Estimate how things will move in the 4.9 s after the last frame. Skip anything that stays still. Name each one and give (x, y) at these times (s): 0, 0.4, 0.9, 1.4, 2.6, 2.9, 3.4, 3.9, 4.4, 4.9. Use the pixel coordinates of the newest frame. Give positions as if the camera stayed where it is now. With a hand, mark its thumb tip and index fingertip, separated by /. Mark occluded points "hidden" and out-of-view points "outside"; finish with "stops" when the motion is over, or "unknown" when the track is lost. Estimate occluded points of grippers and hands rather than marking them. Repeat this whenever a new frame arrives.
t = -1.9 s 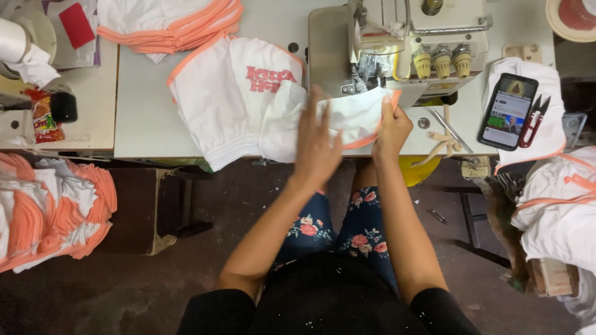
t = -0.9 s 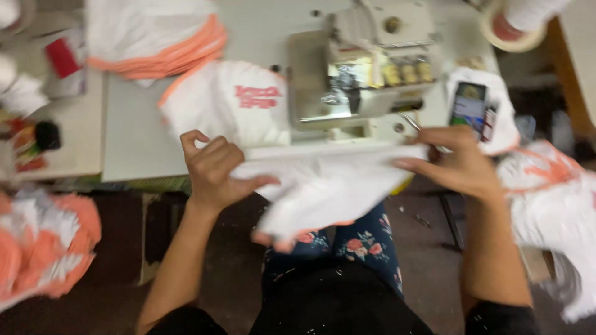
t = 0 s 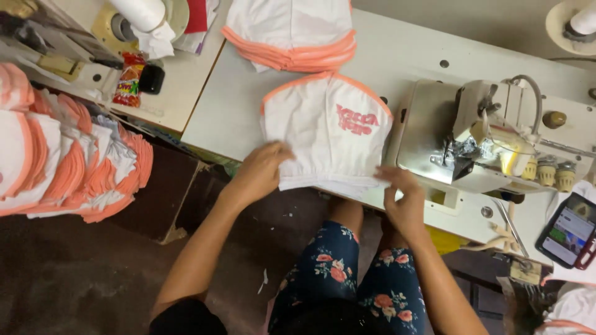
white shorts with coral trim: (326, 130) (315, 138) hidden hidden hidden hidden hidden hidden hidden hidden
stack of white shorts with coral trim: (326, 138) (315, 143) (338, 221) (349, 268) (430, 323) (370, 285) (360, 274) (355, 272) (353, 268) (357, 267)
left hand: (274, 166)/(291, 161) (291, 116)/(280, 93) (294, 228)/(298, 213) (296, 287)/(306, 282) outside (338, 255)/(323, 226) (334, 258)/(324, 245) (328, 258)/(320, 243) (334, 258)/(322, 242) (335, 255)/(325, 239)
right hand: (392, 184)/(374, 174) (349, 119)/(361, 96) (382, 232)/(379, 213) (425, 292)/(419, 277) (468, 318)/(474, 311) (390, 300)/(395, 291) (376, 292)/(379, 282) (369, 290)/(371, 280) (372, 295)/(376, 290) (378, 299)/(381, 292)

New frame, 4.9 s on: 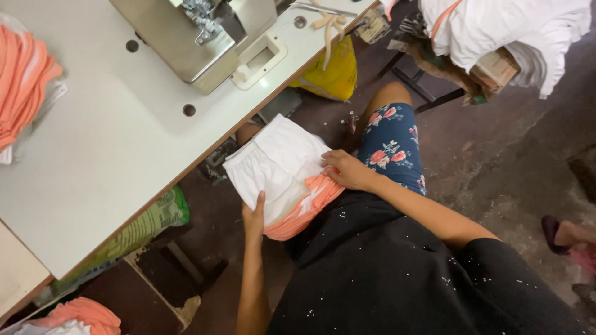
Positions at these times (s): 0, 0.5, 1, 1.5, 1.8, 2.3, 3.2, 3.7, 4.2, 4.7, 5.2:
left hand: (264, 189)/(250, 187) (263, 191)/(250, 189) (259, 191)/(251, 195) (260, 194)/(251, 196) (260, 190)/(249, 191) (260, 192)/(251, 194) (261, 190)/(253, 192) (211, 181)/(227, 189) (166, 158)/(184, 158) (180, 178)/(190, 175) (144, 219)/(154, 210)
right hand: (325, 173)/(322, 166) (323, 172)/(321, 164) (322, 171)/(316, 160) (319, 171)/(315, 161) (320, 171)/(318, 164) (320, 171)/(315, 161) (323, 168)/(319, 159) (285, 33)/(282, 28) (267, 24)/(271, 23) (269, 23)/(274, 24) (272, 30)/(272, 30)

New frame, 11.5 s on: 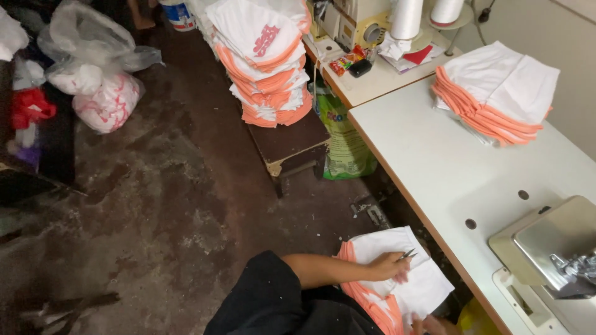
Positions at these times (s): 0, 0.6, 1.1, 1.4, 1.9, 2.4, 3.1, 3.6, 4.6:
stack of white shorts with coral trim: (393, 279) (393, 279) (393, 279) (393, 279) (394, 282) (362, 300) stops
white shorts with coral trim: hidden hidden hidden hidden (402, 273) (396, 273) (406, 275) (415, 274) (493, 255)
small dark thread snips: (406, 256) (445, 302) (448, 326) (412, 321) (417, 329) (450, 303) (444, 299) (465, 301) outside
left hand: (413, 258)/(410, 269) (448, 306)/(463, 309) (408, 287)/(414, 268) (371, 291)/(380, 286) (359, 278)/(364, 281) (406, 251)/(405, 249) (420, 259)/(419, 251) (430, 258)/(430, 253) (560, 283)/(568, 272)
right hand: (429, 311)/(428, 313) (421, 302)/(419, 299) (439, 307)/(419, 319) (398, 312)/(396, 306) (399, 323)/(401, 321) (433, 295)/(439, 290) (432, 289)/(437, 286) (445, 287)/(450, 287) (543, 303)/(535, 305)

